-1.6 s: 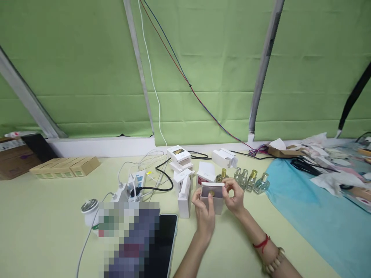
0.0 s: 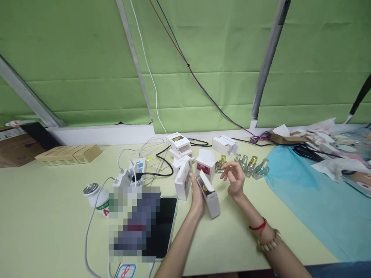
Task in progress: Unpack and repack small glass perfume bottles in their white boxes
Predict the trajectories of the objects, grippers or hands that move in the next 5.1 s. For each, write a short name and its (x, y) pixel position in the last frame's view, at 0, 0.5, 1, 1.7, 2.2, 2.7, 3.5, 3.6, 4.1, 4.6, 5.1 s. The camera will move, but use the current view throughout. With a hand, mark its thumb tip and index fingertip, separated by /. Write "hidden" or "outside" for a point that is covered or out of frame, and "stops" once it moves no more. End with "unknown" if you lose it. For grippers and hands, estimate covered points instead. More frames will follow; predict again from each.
right hand: (228, 171)/(225, 168) (213, 176)/(210, 170) (217, 173)/(213, 174) (216, 173)/(215, 170) (212, 176)/(208, 175) (210, 178)/(206, 177) (209, 181)/(206, 182) (209, 181)/(207, 184) (211, 175)/(205, 173) (209, 178)/(205, 175) (208, 180)/(206, 174)

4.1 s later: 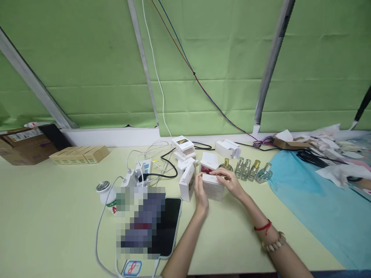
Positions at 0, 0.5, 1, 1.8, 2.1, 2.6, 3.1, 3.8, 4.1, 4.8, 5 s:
white perfume box with red picture: (213, 186) (214, 186) (215, 185) (213, 179) (212, 178) (207, 180) (195, 178) stops
white perfume box with printed back: (187, 183) (187, 183) (187, 183) (199, 178) (194, 183) (202, 206) (200, 209) (206, 207) (210, 205) (210, 217) (201, 231)
round glass perfume bottle with silver cap: (264, 174) (264, 174) (264, 174) (264, 174) (264, 174) (264, 174) (264, 174) (266, 171) (266, 170) (257, 189) (252, 192)
left hand: (199, 176)/(204, 175) (202, 177)/(205, 175) (207, 186)/(211, 180) (208, 181)/(189, 171) (207, 187)/(183, 177) (210, 213)/(191, 192) (214, 213)/(191, 194) (211, 211)/(193, 200) (205, 210)/(203, 201) (200, 213)/(193, 204) (190, 202)/(197, 201)
right hand: (216, 176)/(210, 175) (214, 179)/(209, 176) (212, 182)/(210, 176) (211, 179)/(210, 171) (211, 180)/(212, 167) (204, 195)/(206, 166) (202, 192)/(203, 171) (257, 161)/(263, 155) (261, 167)/(265, 159) (256, 182)/(260, 187) (253, 187)/(256, 191)

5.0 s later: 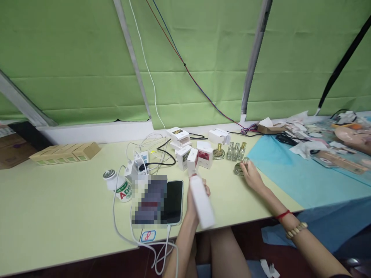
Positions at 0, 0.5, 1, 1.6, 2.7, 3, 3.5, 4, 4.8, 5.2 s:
white perfume box with printed back: (202, 201) (208, 191) (211, 186) (214, 191) (212, 188) (212, 189) (215, 185) stops
round glass perfume bottle with silver cap: (241, 168) (232, 172) (229, 176) (214, 175) (212, 180) (211, 181) hidden hidden (212, 179) (213, 180)
left hand: (191, 179)/(197, 179) (194, 182)/(193, 179) (209, 185)/(196, 183) (212, 187)/(198, 181) (213, 190)/(200, 185) (213, 189)/(200, 185) (216, 192)/(204, 186) (212, 189)/(204, 183) (206, 187)/(196, 176) (207, 187)/(201, 174)
right hand: (241, 163)/(244, 167) (234, 168)/(235, 172) (229, 173)/(232, 163) (221, 175)/(223, 159) (212, 182)/(211, 172) (214, 184)/(208, 174) (214, 185)/(213, 185) (217, 186)/(216, 182) (225, 180)/(217, 174) (225, 179)/(219, 175)

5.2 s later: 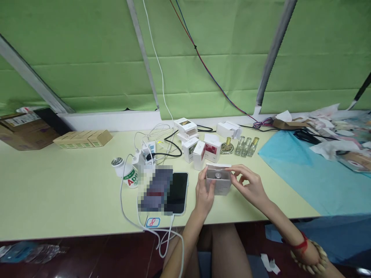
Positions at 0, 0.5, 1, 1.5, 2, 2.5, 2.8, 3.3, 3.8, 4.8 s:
white perfume box with printed back: (219, 180) (221, 183) (222, 186) (220, 184) (215, 183) (212, 185) (209, 185) (208, 186) (209, 183) (216, 186)
left hand: (212, 181)/(206, 168) (213, 185)/(216, 178) (212, 184)/(216, 179) (213, 183)/(217, 177) (205, 182)/(210, 178) (204, 179)/(202, 176) (203, 182)/(203, 176) (211, 185)/(209, 182) (211, 184)/(212, 181) (206, 181)/(210, 172)
right hand: (232, 176)/(225, 171) (235, 178)/(236, 175) (234, 186)/(235, 181) (230, 185)/(235, 176) (224, 188)/(221, 182) (226, 193)/(224, 180) (220, 181)/(213, 172) (220, 185)/(214, 181) (220, 182)/(215, 178) (213, 192)/(225, 175)

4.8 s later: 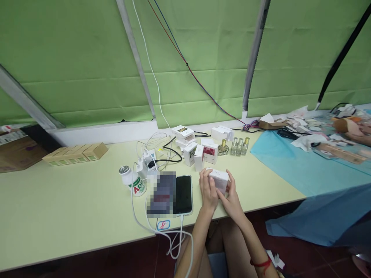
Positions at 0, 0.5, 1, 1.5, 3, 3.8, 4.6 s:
white perfume box with printed back: (219, 181) (218, 172) (205, 161) (203, 158) (213, 153) (206, 155) (211, 153)
left hand: (210, 177)/(212, 170) (209, 175)/(208, 172) (206, 177)/(202, 169) (204, 171)/(190, 159) (197, 153)/(192, 150) (210, 153)/(192, 154) (204, 154)/(195, 151)
right hand: (217, 187)/(225, 171) (218, 183)/(223, 178) (211, 175)/(208, 178) (212, 177)/(208, 171) (211, 162)/(215, 160) (213, 156)/(217, 147) (208, 154)/(208, 144)

